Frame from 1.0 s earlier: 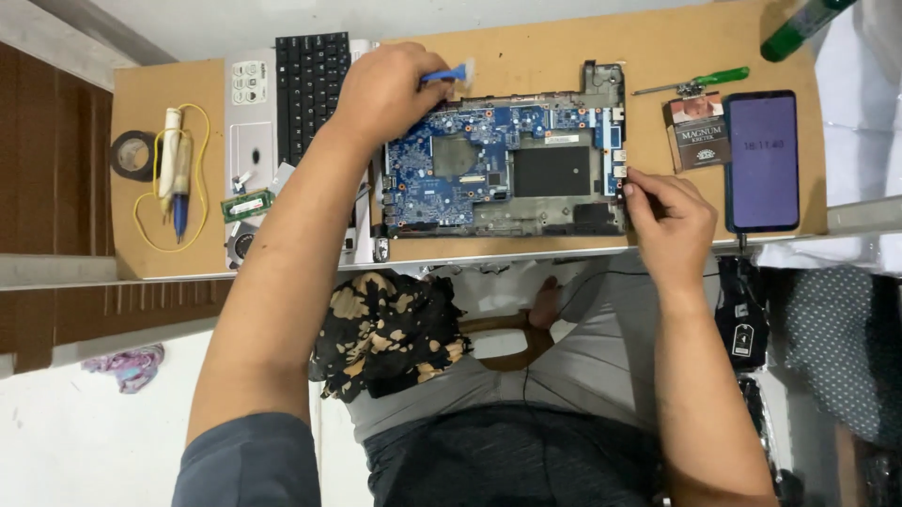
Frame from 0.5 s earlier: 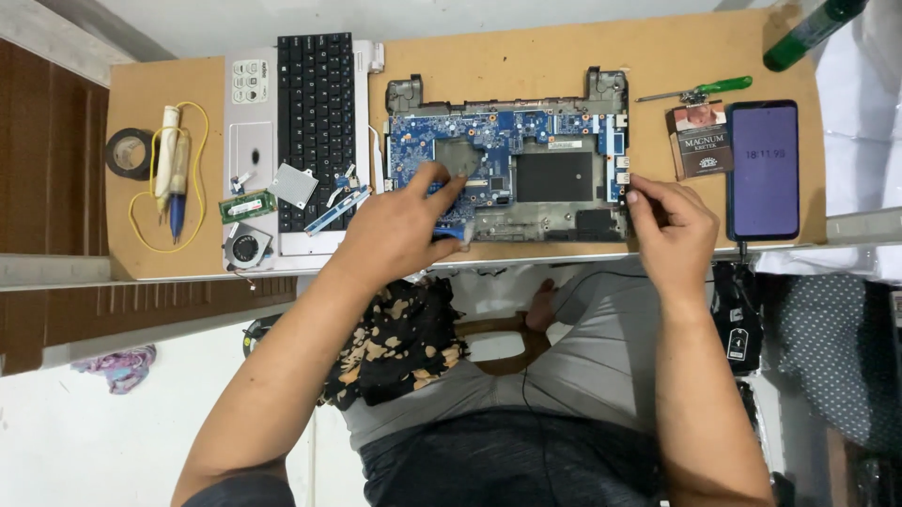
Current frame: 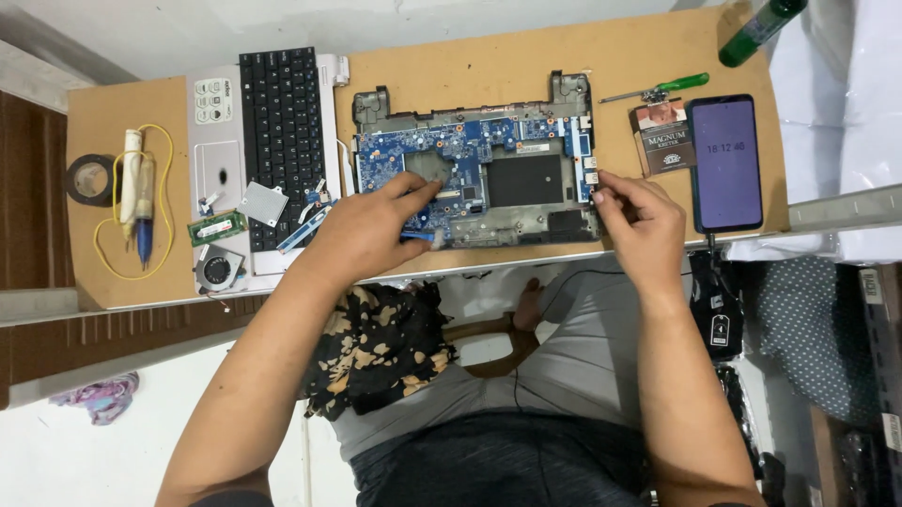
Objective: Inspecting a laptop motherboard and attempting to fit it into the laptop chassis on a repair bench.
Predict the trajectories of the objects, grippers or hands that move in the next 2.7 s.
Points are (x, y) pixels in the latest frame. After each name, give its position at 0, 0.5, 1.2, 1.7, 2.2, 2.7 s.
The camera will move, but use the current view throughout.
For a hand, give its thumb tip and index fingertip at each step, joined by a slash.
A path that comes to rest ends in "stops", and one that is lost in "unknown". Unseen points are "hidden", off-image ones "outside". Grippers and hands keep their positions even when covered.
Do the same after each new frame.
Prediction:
blue laptop motherboard: (462, 168) (462, 158) (459, 146) (464, 142) (466, 152) (470, 149)
small blue brush: (423, 237) (428, 233) (429, 225) (421, 217) (432, 218) (418, 200)
left hand: (426, 250)/(437, 191) (421, 243)/(438, 182) (419, 233)/(438, 172) (418, 222)/(437, 167) (428, 231)/(443, 177) (413, 204)/(425, 164)

